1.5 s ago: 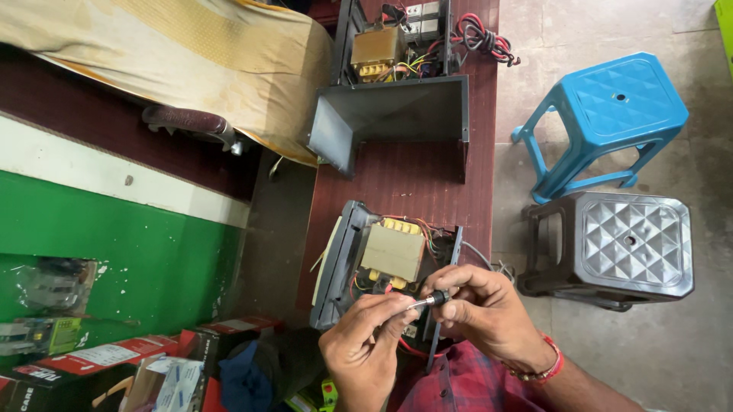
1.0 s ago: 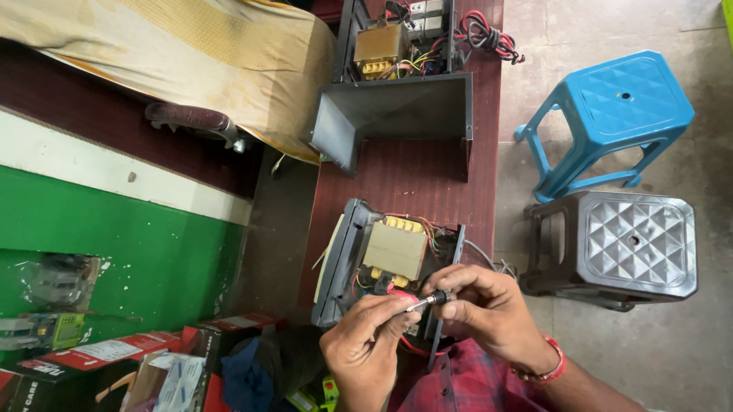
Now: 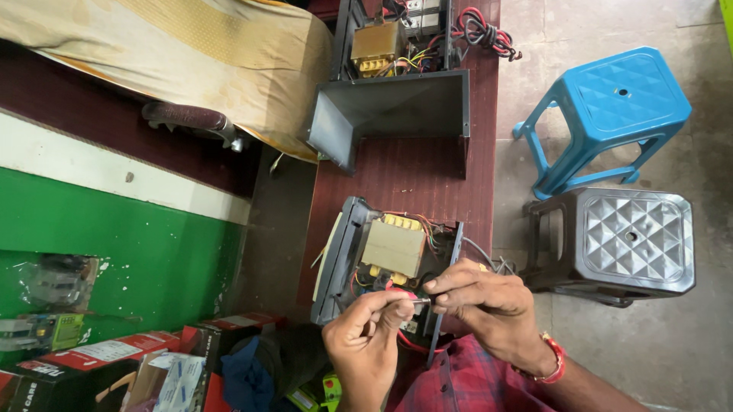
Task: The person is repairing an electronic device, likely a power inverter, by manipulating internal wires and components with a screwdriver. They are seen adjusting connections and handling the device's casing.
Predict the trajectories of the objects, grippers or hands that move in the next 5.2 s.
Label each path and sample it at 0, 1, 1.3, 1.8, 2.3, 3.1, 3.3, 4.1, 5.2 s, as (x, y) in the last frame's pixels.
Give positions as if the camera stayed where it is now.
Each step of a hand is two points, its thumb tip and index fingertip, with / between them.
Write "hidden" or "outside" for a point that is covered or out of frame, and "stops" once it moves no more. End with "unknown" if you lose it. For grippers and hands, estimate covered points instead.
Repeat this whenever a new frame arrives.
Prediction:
black fuse cap with glass fuse: (425, 301) (424, 301) (427, 304) (434, 300) (502, 251) (471, 242) (470, 240) hidden hidden
left hand: (406, 301)/(401, 293) (411, 303)/(404, 295) (416, 304)/(407, 298) (423, 304)/(413, 296) (445, 273)/(434, 251) (468, 262)/(448, 217) stops
right hand: (445, 307)/(441, 303) (436, 311)/(433, 289) (435, 316)/(433, 288) (445, 302)/(438, 288) (505, 260)/(503, 247) (473, 247)/(477, 237) (472, 245)/(475, 236) (469, 232)/(469, 237) (477, 244)/(483, 221)

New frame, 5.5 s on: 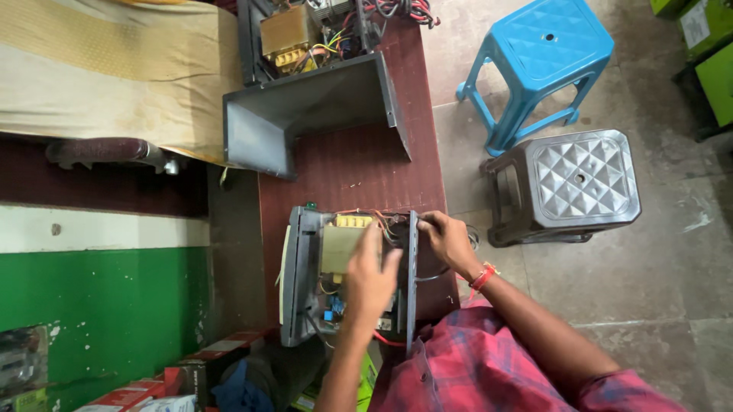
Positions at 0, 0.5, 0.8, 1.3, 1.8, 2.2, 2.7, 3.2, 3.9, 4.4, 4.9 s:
left hand: (396, 252)/(372, 223) (287, 284)/(274, 277) (288, 284)/(278, 279) stops

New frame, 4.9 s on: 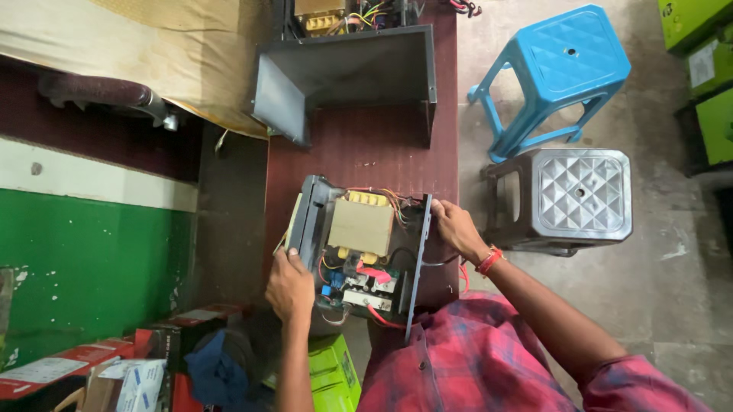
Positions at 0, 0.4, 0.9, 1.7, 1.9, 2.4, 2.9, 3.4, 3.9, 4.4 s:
open grey inverter with beige transformer: (356, 250) (356, 247) (357, 250) (357, 253) (354, 254) (353, 248) (355, 245) (337, 251) stops
green-handled screwdriver with yellow shaft: hidden hidden hidden (282, 228) (282, 228) (282, 228) (282, 228) (276, 206) (268, 186) (399, 250)
left hand: (294, 252)/(285, 250) (294, 251)/(286, 251) (294, 251)/(283, 249) (293, 250)/(286, 251) (293, 252)/(284, 250) (292, 249)/(286, 249) (297, 248)/(294, 248) (265, 232)/(265, 227) (262, 212)/(263, 205) (375, 235)/(385, 229)
right hand: (434, 200)/(436, 210) (459, 270)/(453, 258) (461, 314)/(451, 298) (470, 273)/(463, 264) (460, 197)/(458, 192) (449, 183)/(450, 181) (420, 241)/(425, 234) (414, 249)/(424, 229) (410, 262)/(415, 249) (412, 260)/(421, 239)

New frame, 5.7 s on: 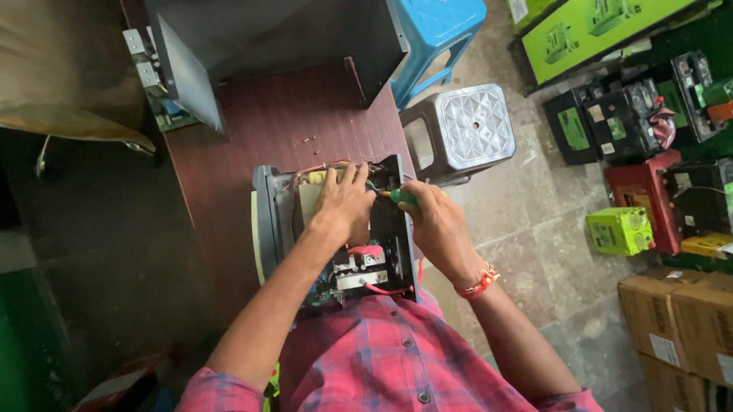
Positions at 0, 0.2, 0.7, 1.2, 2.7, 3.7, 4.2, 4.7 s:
open grey inverter with beige transformer: (336, 235) (335, 235) (333, 235) (333, 234) (311, 231) (335, 217) (339, 207) (337, 212)
green-handled screwdriver with yellow shaft: (393, 195) (392, 194) (392, 194) (393, 196) (384, 192) (468, 210) (466, 212) (461, 214)
left hand: (364, 211)/(367, 199) (365, 207)/(367, 198) (356, 228)/(365, 199) (359, 227)/(366, 200) (273, 217)/(242, 204) (342, 157)/(340, 156) (366, 148)/(351, 165) (370, 151)/(352, 175)
right hand: (404, 203)/(405, 188) (404, 203)/(407, 187) (406, 200)/(410, 184) (398, 200)/(414, 188) (416, 198)/(417, 197) (490, 229)/(487, 212) (488, 226)/(483, 212) (483, 228)/(479, 213)

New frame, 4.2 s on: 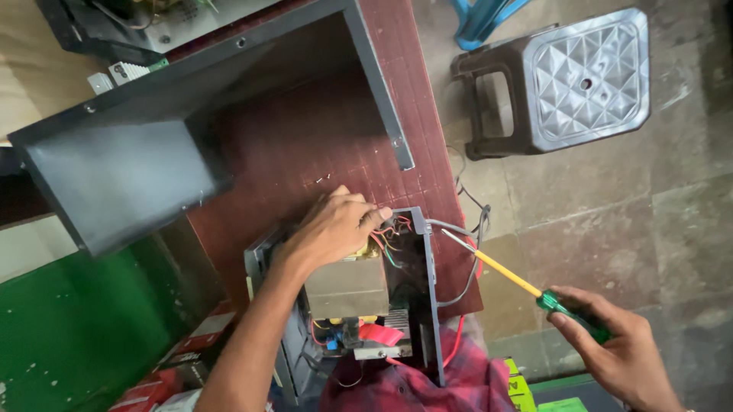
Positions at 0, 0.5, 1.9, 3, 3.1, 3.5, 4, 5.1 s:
open grey inverter with beige transformer: (347, 298) (347, 297) (349, 299) (347, 310) (347, 310) (357, 291) (364, 286) (353, 300)
green-handled screwdriver with yellow shaft: (529, 288) (522, 287) (531, 289) (322, 185) stops
left hand: (387, 212)/(373, 222) (393, 214)/(375, 229) (388, 218)/(401, 217) (236, 267)/(236, 247) (219, 285)/(215, 270) (272, 285)/(296, 281) (280, 268)/(301, 283) (264, 284)/(292, 284)
right hand: (556, 320)/(554, 293) (550, 319)/(548, 291) (553, 322)/(556, 297) (448, 222)/(450, 206) (448, 253)/(452, 239) (427, 300)/(444, 262) (426, 275)/(424, 246) (429, 306)/(411, 268)

